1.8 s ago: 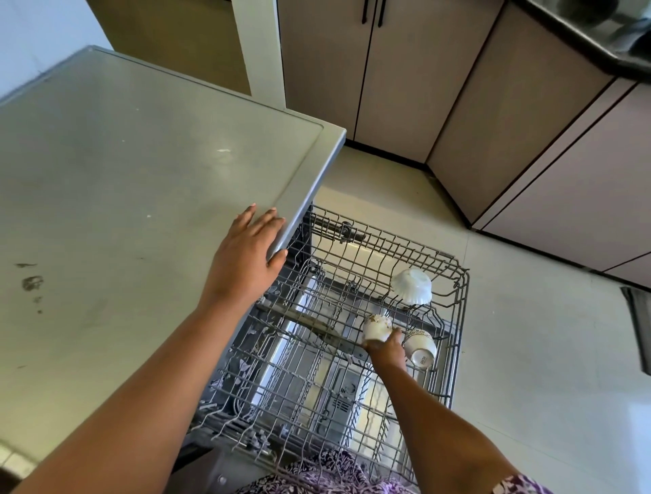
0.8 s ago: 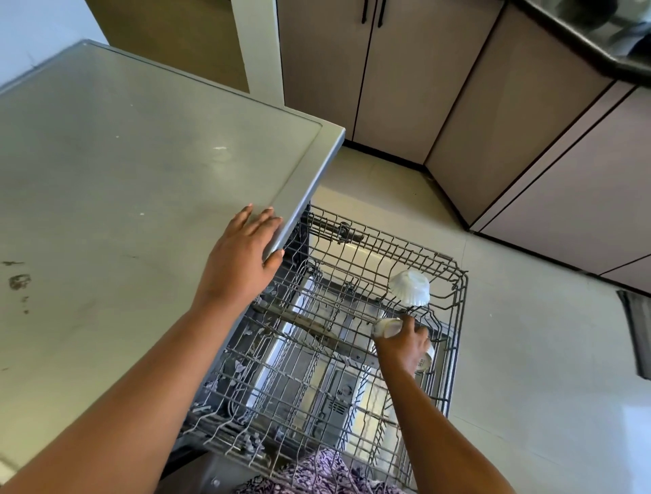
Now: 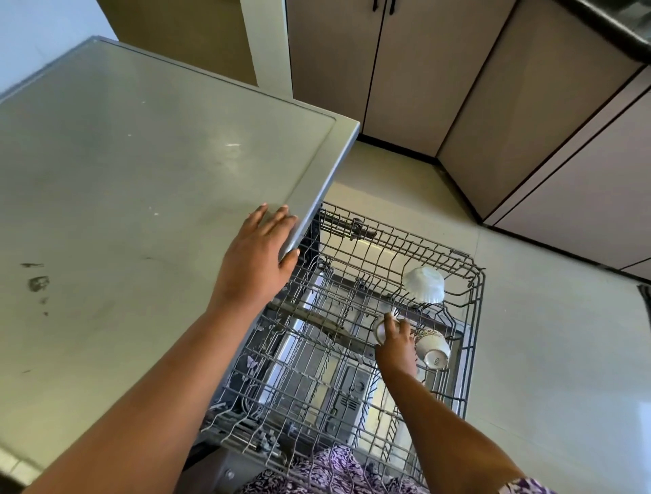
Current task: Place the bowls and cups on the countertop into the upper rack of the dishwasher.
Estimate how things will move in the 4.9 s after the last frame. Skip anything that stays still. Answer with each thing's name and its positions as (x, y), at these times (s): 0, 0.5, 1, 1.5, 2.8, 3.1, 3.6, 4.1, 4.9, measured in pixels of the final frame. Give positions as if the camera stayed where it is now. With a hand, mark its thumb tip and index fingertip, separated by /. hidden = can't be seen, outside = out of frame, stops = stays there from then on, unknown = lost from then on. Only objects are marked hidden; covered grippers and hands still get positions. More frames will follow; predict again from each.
small white cup with gold-ringed base: (388, 329) (393, 325) (380, 330) (392, 331) (389, 332) (389, 332) (382, 320) (373, 322) (376, 312)
right hand: (387, 351)/(389, 313) (388, 359)/(384, 317) (372, 340)/(377, 318) (390, 332)/(399, 325) (389, 342)/(401, 328) (375, 338)/(399, 324) (364, 326)/(385, 308) (371, 341)/(376, 308) (379, 311)/(381, 310)

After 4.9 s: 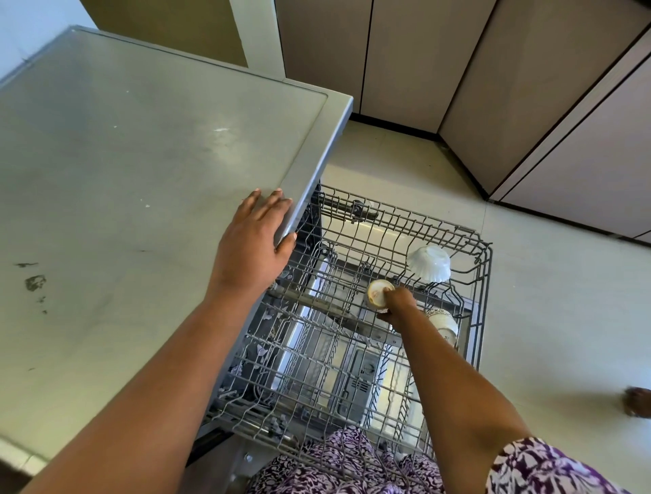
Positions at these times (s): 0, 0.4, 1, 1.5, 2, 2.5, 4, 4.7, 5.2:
small white cup with gold-ringed base: (380, 294) (378, 306) (379, 305) (376, 309) (385, 311) (419, 353) (387, 350) (393, 352) (393, 352)
small white cup with patterned rim: (444, 326) (444, 326) (444, 326) (444, 326) (444, 326) (444, 326) (444, 326) (435, 324) (346, 331)
right hand: (384, 293)/(385, 292) (376, 312)/(389, 293) (365, 311)/(392, 294) (364, 314)/(394, 294) (384, 313)/(411, 303) (410, 358)/(426, 332) (376, 371)/(388, 325) (433, 337)/(437, 309) (346, 348)/(344, 312)

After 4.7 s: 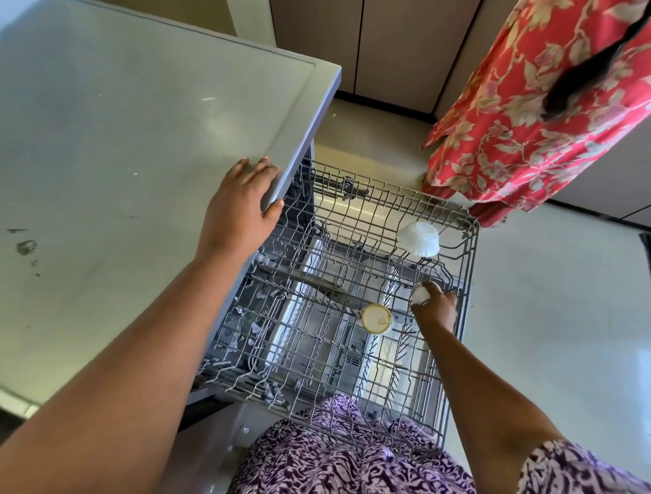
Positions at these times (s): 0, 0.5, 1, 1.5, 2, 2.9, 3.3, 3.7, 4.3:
small white cup with patterned rim: (422, 295) (335, 302) (334, 306) (334, 309) stops
left hand: (277, 202)/(271, 168) (277, 200)/(271, 166) (278, 201)/(272, 166) (279, 198)/(272, 163) (253, 235)/(247, 208) outside outside outside outside
right hand: (420, 307)/(424, 281) (335, 317)/(334, 284) (336, 320)/(326, 286) (344, 322)/(342, 282) (310, 282)/(314, 245) outside outside outside outside

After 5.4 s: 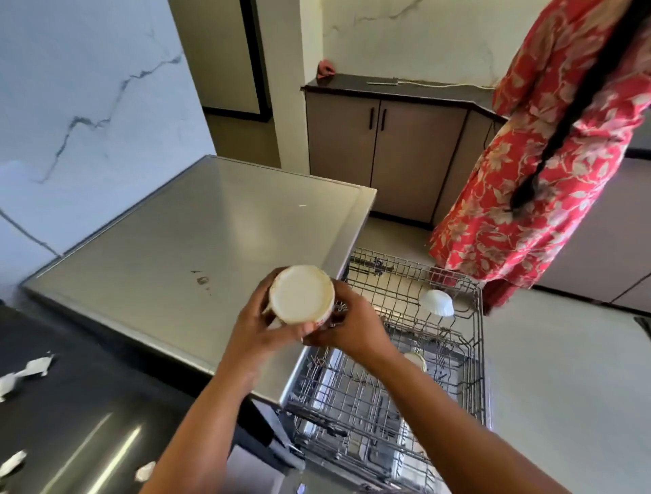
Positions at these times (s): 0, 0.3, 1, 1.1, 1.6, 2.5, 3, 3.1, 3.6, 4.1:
cream mug with dense red floral pattern: (301, 300) (372, 297) (331, 341) (331, 344) (329, 351) (329, 351) (329, 350) (328, 348) (334, 354) (337, 357)
left hand: (318, 338)/(294, 273) (409, 313)/(369, 280) (351, 341)/(322, 335) (349, 338)/(318, 337) (343, 347)/(320, 348) (341, 347)/(321, 348) (340, 347)/(320, 349) (338, 347)/(320, 346) (350, 358)/(318, 350) (354, 365)/(320, 347)
right hand: (304, 344)/(317, 281) (376, 338)/(379, 286) (376, 379)/(379, 351) (374, 382)/(378, 354) (371, 370)/(375, 348) (376, 373)/(380, 351) (375, 375)/(379, 351) (375, 374)/(379, 351) (376, 377)/(380, 354) (376, 381)/(381, 358)

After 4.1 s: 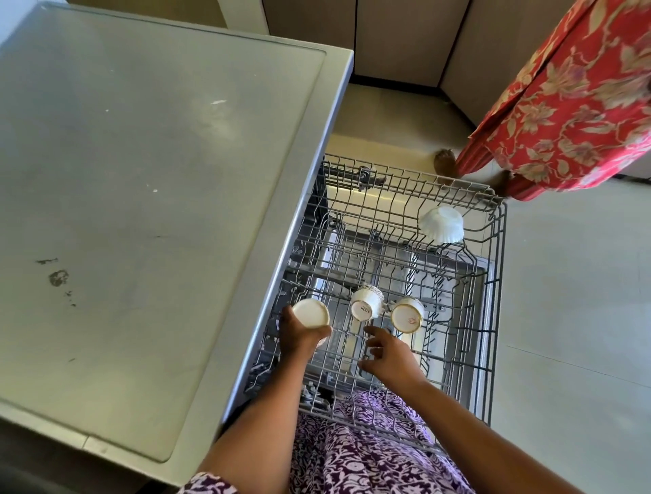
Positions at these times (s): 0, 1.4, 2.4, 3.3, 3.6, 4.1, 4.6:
cream mug with dense red floral pattern: (310, 319) (310, 333) stops
cream mug with red flowers: hidden outside outside outside outside outside (313, 278)
left hand: (331, 330)/(288, 306) outside outside outside outside (47, 448)/outside (146, 344)/(116, 317)
right hand: (357, 362)/(365, 324) (210, 417)/(182, 390) outside outside outside outside (306, 322)/(331, 212)

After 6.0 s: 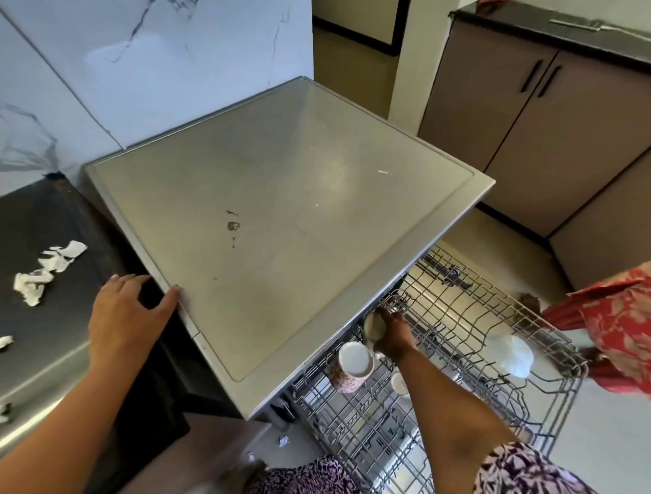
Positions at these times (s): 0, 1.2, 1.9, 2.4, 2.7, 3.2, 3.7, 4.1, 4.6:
cream mug with red flowers: (377, 325) (383, 339) (383, 352) (383, 352) (383, 352) hidden hidden hidden hidden
left hand: (173, 287)/(143, 280) (173, 286)/(144, 283) (174, 348)/(158, 322) outside outside outside outside outside outside
right hand: (375, 351)/(374, 308) (394, 376)/(399, 323) (399, 441)/(423, 395) (218, 412)/(228, 370) outside outside outside outside outside

